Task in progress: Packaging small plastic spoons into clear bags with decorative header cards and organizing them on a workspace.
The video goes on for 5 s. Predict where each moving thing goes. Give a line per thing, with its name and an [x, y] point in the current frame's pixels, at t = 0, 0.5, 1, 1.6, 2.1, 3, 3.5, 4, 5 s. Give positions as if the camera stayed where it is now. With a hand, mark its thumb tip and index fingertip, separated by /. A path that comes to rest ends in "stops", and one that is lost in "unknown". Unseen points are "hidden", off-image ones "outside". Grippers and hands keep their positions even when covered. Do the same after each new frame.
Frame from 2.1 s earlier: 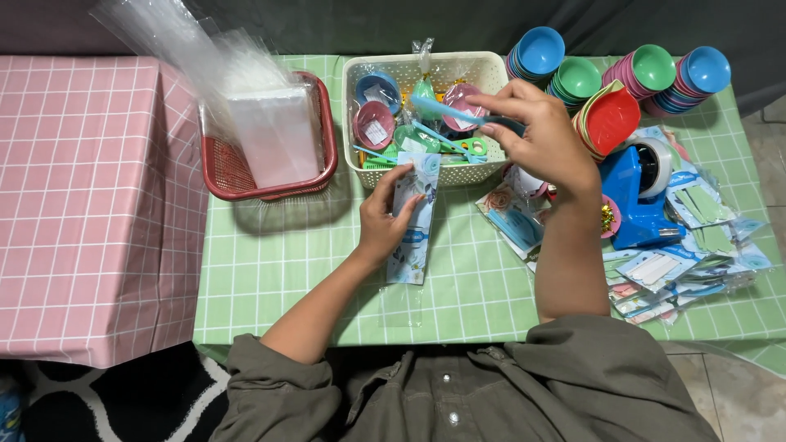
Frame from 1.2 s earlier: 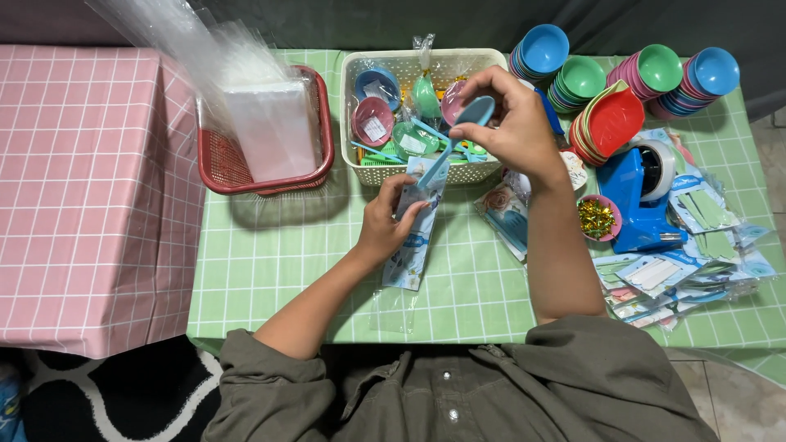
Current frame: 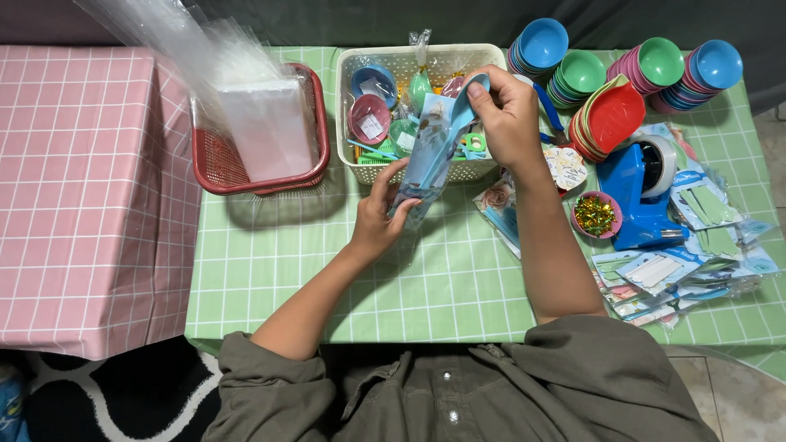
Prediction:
clear bag with blue decorative card: [425, 162] [432, 158] [425, 155] [431, 158] [427, 161] [385, 142] [386, 145] [408, 153] [411, 154]
blue plastic spoon: [451, 133] [456, 132] [444, 133] [448, 129] [440, 142] [393, 147] [394, 151] [414, 157] [416, 162]
blue plastic fork: hidden hidden hidden hidden hidden [429, 129] [445, 113] [498, 69] [463, 62]
left hand: [417, 201]/[405, 163] [408, 207]/[422, 171] [413, 204]/[413, 166] [423, 208]/[418, 166] [419, 204]/[416, 164] [388, 182]/[374, 147] [391, 184]/[374, 150] [406, 196]/[392, 161] [404, 196]/[387, 156]
right hand: [472, 85]/[462, 92] [474, 84]/[468, 86] [460, 83]/[451, 78] [477, 78]/[471, 79] [447, 102]/[449, 100] [444, 133]/[443, 127] [445, 113]/[440, 104] [496, 83]/[484, 49] [482, 16]/[494, 15]

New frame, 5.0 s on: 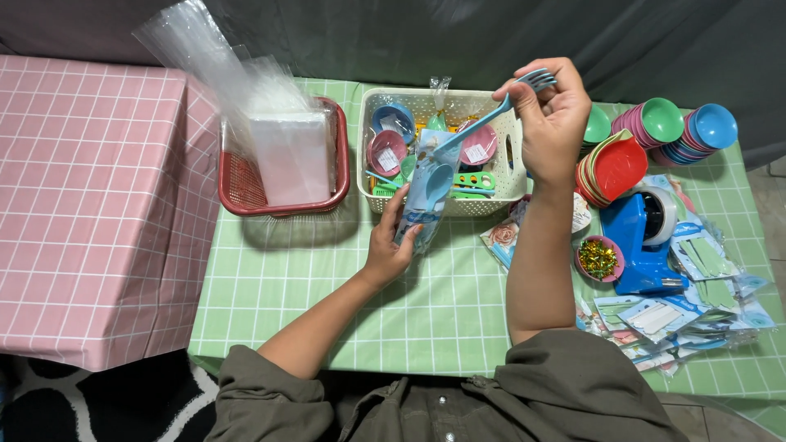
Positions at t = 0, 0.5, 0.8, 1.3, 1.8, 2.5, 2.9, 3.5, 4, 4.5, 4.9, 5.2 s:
clear bag with blue decorative card: [429, 189] [430, 189] [429, 188] [422, 187] [383, 171] [372, 168] [376, 170] [373, 170] [386, 169] [397, 174] [407, 179] [403, 182]
blue plastic spoon: [434, 196] [439, 196] [437, 194] [429, 190] [390, 176] [381, 173] [383, 173] [381, 173] [392, 173] [403, 176] [412, 181] [408, 183]
blue plastic fork: [491, 115] [436, 159] [431, 161] [419, 183] [378, 174] [369, 173] [371, 174] [369, 174] [380, 173] [393, 176] [404, 181] [399, 181]
blue plastic chopstick: hidden hidden hidden hidden hidden hidden hidden [423, 191] [459, 128] [492, 117] [521, 74] [481, 121]
left hand: [419, 228]/[406, 189] [422, 229]/[408, 189] [421, 227]/[406, 187] [421, 225]/[400, 183] [389, 210]/[361, 177] [380, 207]/[350, 177] [383, 207]/[353, 177] [380, 206]/[348, 176] [386, 207]/[362, 176] [395, 215]/[375, 182] [398, 218]/[382, 185] [396, 216]/[383, 184]
right hand: [510, 76]/[520, 75] [439, 107]/[428, 106] [432, 119]/[425, 113] [424, 141]/[419, 138] [446, 113]/[447, 113] [413, 194]/[413, 194] [406, 182]/[423, 203] [422, 200]/[429, 196] [464, 107]/[466, 51] [504, 96]/[488, 73] [476, 90]/[459, 97] [433, 120]/[409, 116]

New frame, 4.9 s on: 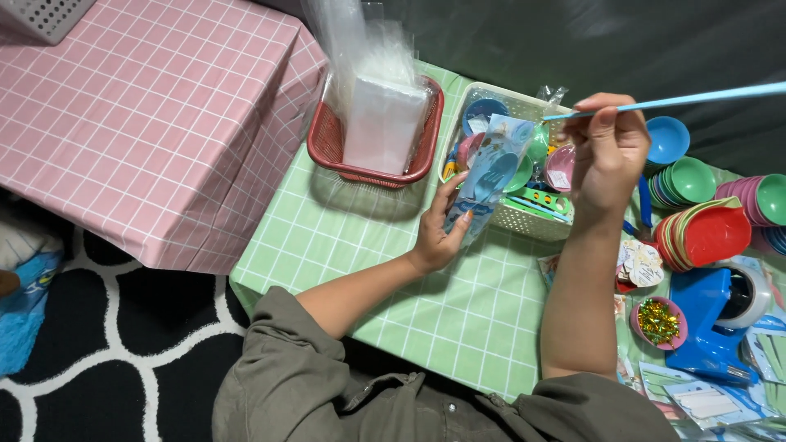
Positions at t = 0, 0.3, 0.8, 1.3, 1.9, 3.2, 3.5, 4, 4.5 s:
clear bag with blue decorative card: [490, 178] [486, 180] [497, 186] [497, 188] [497, 188] [458, 155] [459, 157] [459, 155] [463, 167]
blue plastic spoon: [495, 182] [491, 182] [503, 188] [504, 189] [504, 189] [463, 159] [464, 160] [462, 159] [468, 173]
blue plastic fork: [486, 179] [482, 179] [494, 185] hidden hidden [457, 179] [457, 179] [457, 178] [461, 186]
blue plastic chopstick: [663, 102] [606, 137] [579, 101] [540, 123] [523, 145] [445, 158] [447, 158] [445, 157] [452, 168]
left hand: [467, 215]/[463, 176] [466, 212]/[465, 177] [471, 215]/[472, 182] [474, 216]/[475, 183] [475, 217]/[476, 183] [458, 202]/[430, 157] [458, 201]/[430, 157] [459, 201]/[429, 157] [461, 207]/[439, 168]
right hand: [607, 106]/[582, 110] [556, 122]/[525, 114] [526, 130]/[538, 120] [521, 132]/[590, 60] [520, 132]/[564, 79] [497, 169]/[489, 156] [509, 182]/[502, 177] [499, 191]/[498, 201] [549, 173]/[534, 161]

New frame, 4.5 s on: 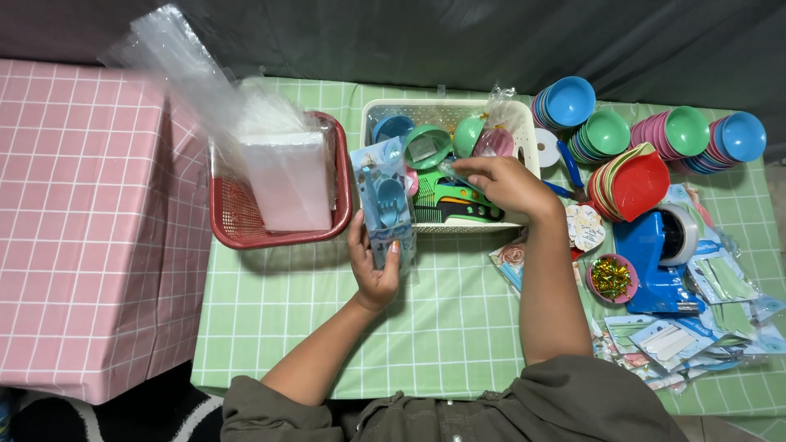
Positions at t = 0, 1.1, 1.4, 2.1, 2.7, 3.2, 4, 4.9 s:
clear bag with blue decorative card: [384, 203] [399, 205] [425, 222] [450, 228] [446, 231] [439, 237] [435, 225] [430, 234]
blue plastic spoon: [392, 206] [405, 207] [431, 223] [455, 229] [452, 232] [447, 236] hidden hidden
blue plastic fork: [389, 222] [401, 222] [423, 236] hidden hidden hidden hidden hidden
blue plastic chopstick: [373, 206] [387, 208] [413, 223] hidden hidden hidden hidden hidden
blue plastic chopstick: [473, 187] [515, 168] [576, 153] [480, 183] [464, 189] [440, 231] [432, 224] hidden
left hand: [396, 243]/[360, 212] [402, 247]/[373, 210] [414, 258]/[402, 222] [430, 264]/[423, 228] [433, 265]/[414, 222] [432, 263]/[407, 216] [421, 258]/[408, 226] [420, 255]/[402, 222]
right hand: [471, 179]/[454, 167] [521, 224]/[505, 163] [588, 148]/[548, 146] [469, 171]/[462, 188] [449, 186]/[463, 141] [443, 179]/[437, 181] [457, 202]/[459, 159] [440, 197]/[441, 178]

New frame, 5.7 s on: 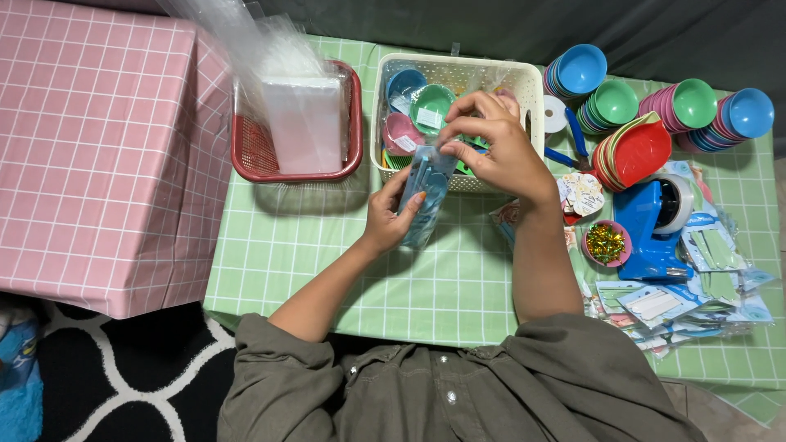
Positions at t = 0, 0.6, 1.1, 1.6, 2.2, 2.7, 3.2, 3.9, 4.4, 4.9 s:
clear bag with blue decorative card: [425, 196] [429, 179] [425, 172] [420, 171] [429, 177] [447, 207] [439, 222] [433, 249] [432, 246] [441, 251]
blue plastic spoon: hidden hidden hidden hidden [435, 179] [449, 208] [445, 225] [437, 250] [437, 247] [446, 252]
left hand: [421, 193]/[417, 163] [422, 195]/[420, 167] [419, 192]/[415, 165] [416, 189]/[411, 164] [423, 192]/[423, 168] [429, 189]/[440, 184] [413, 198]/[429, 182] [416, 194]/[436, 186] [421, 185]/[431, 180] [435, 186]/[440, 174]
right hand: [438, 145]/[441, 144] [446, 131]/[465, 73] [412, 143]/[428, 88] [407, 143]/[416, 93] [463, 101]/[452, 114] [451, 134]/[457, 137] [474, 159]/[496, 129] [476, 191]/[470, 178] [482, 192]/[469, 187] [462, 190]/[466, 192]

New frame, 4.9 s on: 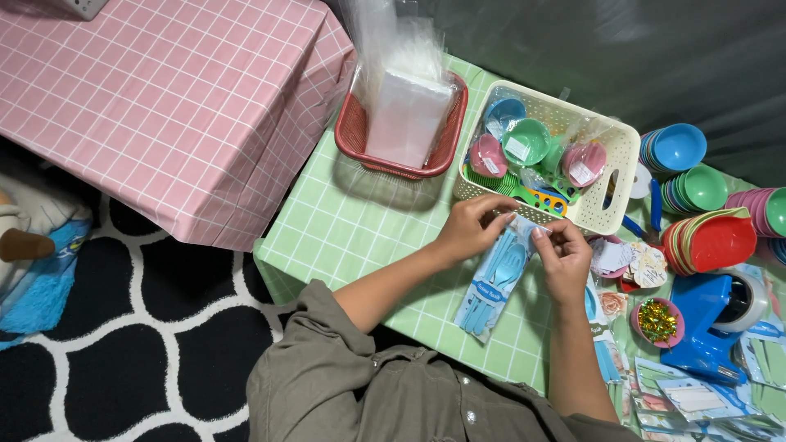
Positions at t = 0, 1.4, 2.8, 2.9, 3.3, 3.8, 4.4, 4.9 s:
clear bag with blue decorative card: [496, 277] [480, 270] [470, 224] [472, 224] [472, 227] [479, 226] [482, 226] [602, 295]
blue plastic spoon: [501, 280] hidden hidden hidden hidden hidden hidden [605, 297]
left hand: [512, 215]/[521, 205] [504, 230]/[512, 227] [472, 192]/[481, 182] [472, 193]/[482, 183] [477, 196]/[487, 183] [477, 200]/[489, 187] [475, 195]/[464, 150] [502, 216]/[509, 184]
right hand: [534, 227]/[537, 230] [599, 71]/[599, 74] [489, 200]/[485, 195] [486, 199]/[483, 194] [489, 196]/[498, 176] [484, 216]/[508, 167] [465, 241]/[490, 197] [615, 291]/[657, 253]

